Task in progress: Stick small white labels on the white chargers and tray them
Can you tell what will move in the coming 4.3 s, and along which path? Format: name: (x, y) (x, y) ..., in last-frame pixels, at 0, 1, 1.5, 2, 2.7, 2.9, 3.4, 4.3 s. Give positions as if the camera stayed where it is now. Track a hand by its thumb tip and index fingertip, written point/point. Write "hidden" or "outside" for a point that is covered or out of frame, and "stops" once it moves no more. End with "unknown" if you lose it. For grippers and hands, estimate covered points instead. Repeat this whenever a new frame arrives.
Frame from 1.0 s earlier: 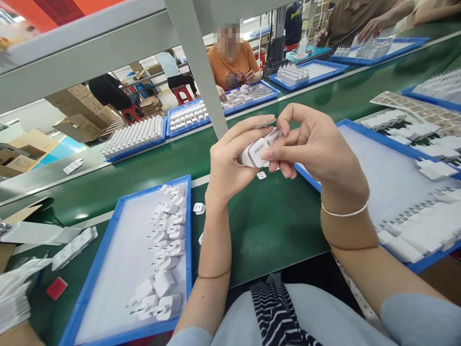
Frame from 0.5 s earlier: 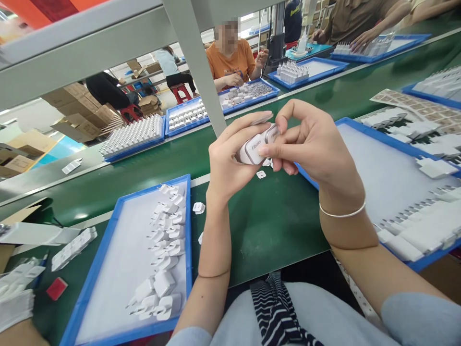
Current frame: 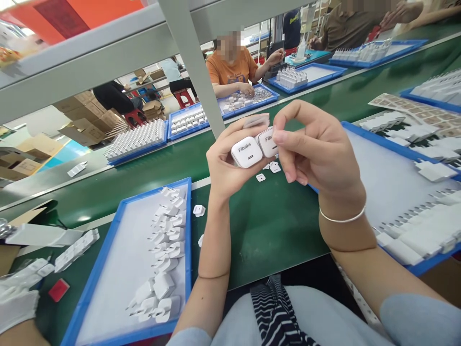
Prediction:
pair of white chargers: (256, 148) (148, 197) hidden hidden hidden hidden hidden hidden
pair of white chargers: (435, 172) (435, 172) (435, 172) (435, 172) (421, 166) (418, 165) (321, 172) (246, 155)
left hand: (279, 155)/(272, 129) (166, 199)/(155, 192) unknown
right hand: (272, 130)/(281, 136) (275, 152)/(284, 157) (274, 143)/(281, 152) (265, 121)/(272, 137) unknown

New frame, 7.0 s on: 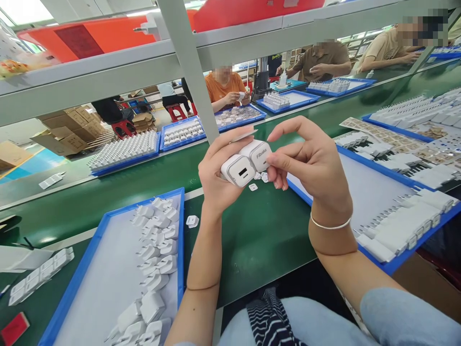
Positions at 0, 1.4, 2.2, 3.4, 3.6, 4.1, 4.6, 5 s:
pair of white chargers: (246, 164) (241, 153) (243, 152) (242, 154) (242, 155) (246, 160) stops
small white label: (261, 157) (251, 145) (254, 146) (252, 143) (253, 144) (256, 149) stops
small white label: hidden hidden (281, 119) (244, 158) (245, 159) (247, 164) (248, 164) (250, 162)
left hand: (261, 162)/(262, 142) (260, 167)/(255, 140) (264, 162)/(256, 142) (257, 153)/(252, 137) (256, 154)/(254, 137) (258, 158)/(259, 143) stops
right hand: (265, 160)/(274, 144) (261, 140)/(262, 146) (283, 123)/(286, 140) (248, 156)/(263, 172) (248, 160)/(266, 174) (247, 167)/(270, 179) (248, 162)/(267, 177) (246, 164)/(269, 175)

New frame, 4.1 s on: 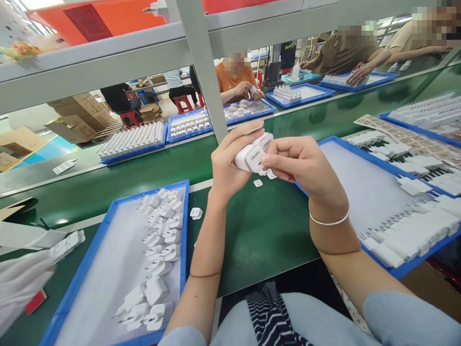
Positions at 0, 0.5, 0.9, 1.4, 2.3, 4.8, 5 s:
pair of white chargers: (254, 153) (254, 153) (257, 152) (259, 149) (269, 159) hidden hidden
small white label: (266, 142) (266, 142) (268, 140) (270, 141) (281, 149) hidden hidden
left hand: (267, 152)/(270, 136) (268, 152)/(271, 136) (269, 150)/(273, 136) (273, 150)/(272, 135) (282, 159)/(284, 142) unknown
right hand: (257, 160)/(279, 174) (257, 156)/(275, 172) (254, 158)/(278, 170) (259, 152)/(297, 161) (250, 158)/(277, 141) (409, 186)/(405, 189) (441, 186)/(458, 179)

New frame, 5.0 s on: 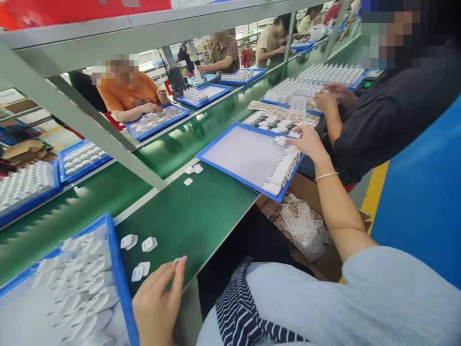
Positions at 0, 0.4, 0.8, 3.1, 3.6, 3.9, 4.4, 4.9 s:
white charger: (282, 140) (281, 139) (262, 150) (253, 162) stops
white charger: hidden hidden hidden hidden (243, 195) (233, 181) (228, 174) (227, 177)
left hand: (186, 269)/(185, 272) (194, 255)/(191, 263) (193, 257)/(195, 260) (192, 254)/(196, 260) (246, 206)/(239, 187) (244, 180)/(243, 170) (241, 174)/(238, 161) (239, 178)/(237, 166)
right hand: (285, 142)/(291, 135) (279, 140)/(283, 134) (261, 153)/(262, 150) unknown

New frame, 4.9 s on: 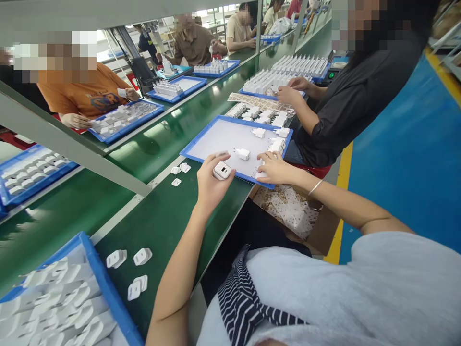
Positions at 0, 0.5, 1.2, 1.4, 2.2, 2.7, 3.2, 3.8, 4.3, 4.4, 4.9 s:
white charger: (222, 170) (225, 171) (227, 174) (225, 173) (209, 185) (207, 184) (214, 185) (218, 189) (218, 195) stops
white charger: (261, 175) (270, 177) (264, 175) (266, 175) (232, 172) (235, 179) (234, 172) (240, 178) stops
small white label: hidden hidden hidden hidden hidden hidden (254, 153) (253, 157) (240, 176) stops
left hand: (234, 170)/(231, 157) (237, 172)/(234, 160) (234, 176)/(234, 165) (232, 175)/(232, 164) (249, 194)/(235, 152) (238, 202)/(238, 170) (247, 191)/(237, 166) (249, 193)/(240, 172) (236, 182)/(236, 168) stops
right hand: (258, 179)/(260, 177) (258, 160)/(258, 164) (260, 181)/(260, 174) (264, 181)/(260, 174) (245, 169)/(226, 156) (238, 170)/(239, 168) (254, 159)/(253, 166) (257, 158)/(255, 166) (245, 181)/(245, 191) (245, 180)/(246, 191) (245, 180)/(250, 193)

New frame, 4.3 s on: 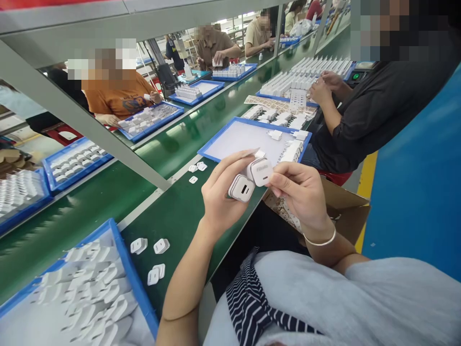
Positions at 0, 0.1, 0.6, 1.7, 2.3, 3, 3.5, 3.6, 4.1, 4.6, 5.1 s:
white charger: (241, 188) (241, 189) (243, 190) (244, 188) (237, 185) (247, 184) (249, 185) (250, 186) (252, 187) (254, 188) (247, 182)
white charger: (259, 171) (259, 173) (261, 174) (260, 172) (265, 185) (263, 171) (263, 173) (263, 173) (263, 174) (263, 176) (266, 179)
small white label: (262, 172) (262, 173) (263, 174) (261, 172) (265, 183) (263, 170) (264, 172) (263, 173) (264, 173) (265, 176) (267, 178)
left hand: (259, 177)/(261, 163) (258, 178)/(262, 164) (257, 180)/(263, 165) (269, 185)/(265, 166) (274, 208)/(268, 178) (260, 180)/(264, 166) (258, 183)/(266, 169) (259, 182)/(266, 169) (257, 184)/(266, 170) (257, 183)/(266, 173) (270, 185)/(269, 173)
right hand: (268, 177)/(267, 187) (268, 176)/(268, 187) (268, 176)/(272, 189) (263, 178)/(275, 195) (272, 174)/(270, 177) (260, 186)/(261, 196) (257, 186)/(265, 199) (258, 186)/(266, 198) (258, 186)/(267, 197) (258, 186)/(267, 196) (262, 187)/(274, 202)

